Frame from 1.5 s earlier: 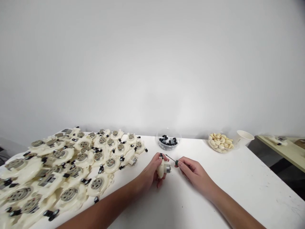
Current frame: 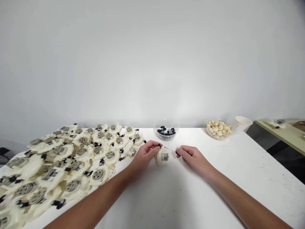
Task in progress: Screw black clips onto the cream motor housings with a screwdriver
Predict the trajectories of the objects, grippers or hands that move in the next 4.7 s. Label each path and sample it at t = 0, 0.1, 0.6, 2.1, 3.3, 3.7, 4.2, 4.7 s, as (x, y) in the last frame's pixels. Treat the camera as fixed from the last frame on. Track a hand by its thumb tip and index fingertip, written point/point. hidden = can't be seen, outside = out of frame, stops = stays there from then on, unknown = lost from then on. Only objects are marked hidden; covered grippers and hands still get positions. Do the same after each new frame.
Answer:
right hand: (177, 148)/(178, 159) (178, 148)/(178, 159) (177, 149)/(175, 159) (178, 147)/(179, 161) (177, 156)/(179, 157) (178, 153)/(181, 161) (178, 152)/(178, 158) (177, 155)/(177, 155)

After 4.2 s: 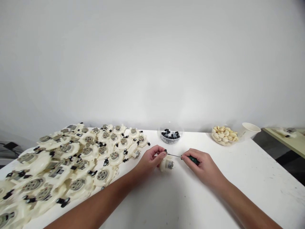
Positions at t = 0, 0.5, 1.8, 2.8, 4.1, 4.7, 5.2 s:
right hand: (183, 156)/(183, 162) (182, 159)/(182, 158) (182, 157)/(180, 156) (182, 152)/(185, 169) stops

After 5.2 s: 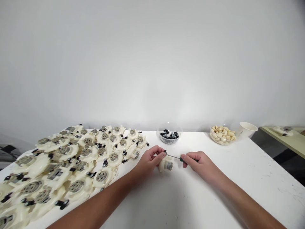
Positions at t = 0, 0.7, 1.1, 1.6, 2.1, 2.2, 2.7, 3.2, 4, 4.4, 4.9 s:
right hand: (181, 155)/(186, 169) (181, 160)/(184, 164) (180, 160)/(183, 161) (182, 160)/(183, 161) (181, 159)/(181, 163) (181, 158)/(184, 167) (180, 160)/(182, 162) (182, 156)/(190, 168) (182, 158)/(179, 156) (181, 157)/(179, 159) (182, 159)/(181, 157)

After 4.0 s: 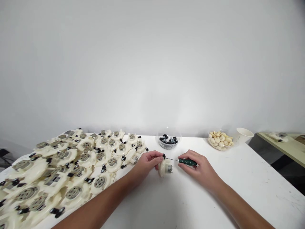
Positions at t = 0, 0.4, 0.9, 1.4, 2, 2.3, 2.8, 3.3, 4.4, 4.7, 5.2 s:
right hand: (181, 163)/(179, 161) (180, 163)/(178, 164) (181, 165)/(180, 162) (182, 164)/(181, 164) (182, 165)/(178, 162) (181, 164)/(179, 162) (180, 164)/(187, 174) (180, 167)/(180, 166) (180, 163)/(185, 173) (179, 166)/(183, 170) (180, 168)/(182, 169)

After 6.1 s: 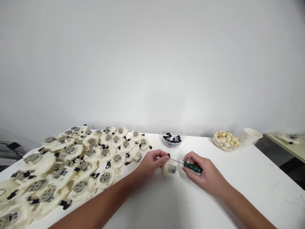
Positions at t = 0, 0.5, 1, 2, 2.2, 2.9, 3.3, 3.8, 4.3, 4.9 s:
cream motor housing with black clip: (169, 167) (169, 165) (169, 165) (171, 167) (171, 164) (166, 167) (165, 162) stops
left hand: (169, 157)/(168, 160) (168, 155)/(169, 155) (169, 156)/(168, 158) (169, 158)/(167, 160) (169, 157)/(167, 158) (175, 181)/(171, 162) (173, 169)/(173, 162) (173, 168)/(175, 167) (171, 163)/(175, 166) (175, 169)/(175, 168)
right hand: (184, 167)/(186, 166) (186, 163)/(183, 160) (185, 162)/(184, 159) (184, 160)/(190, 170) (184, 158)/(186, 167) (183, 163)/(182, 163) (186, 163)/(184, 159) (185, 166)/(180, 162) stops

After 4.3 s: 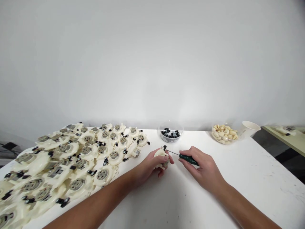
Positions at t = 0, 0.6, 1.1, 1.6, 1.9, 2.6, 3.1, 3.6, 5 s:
left hand: (168, 158)/(173, 161) (173, 164)/(173, 163) (173, 167)/(173, 165) (172, 170)/(169, 164) (171, 166)/(170, 161) (168, 161)/(170, 160) (169, 161)/(170, 161) (171, 162)/(170, 162) (172, 167)/(172, 165)
right hand: (183, 160)/(180, 155) (183, 162)/(180, 157) (182, 166)/(184, 168) (179, 159)/(181, 173) (178, 161)/(182, 169) (180, 161)/(184, 163) (181, 162)/(181, 162) (181, 163)/(181, 164) (181, 165)/(185, 170)

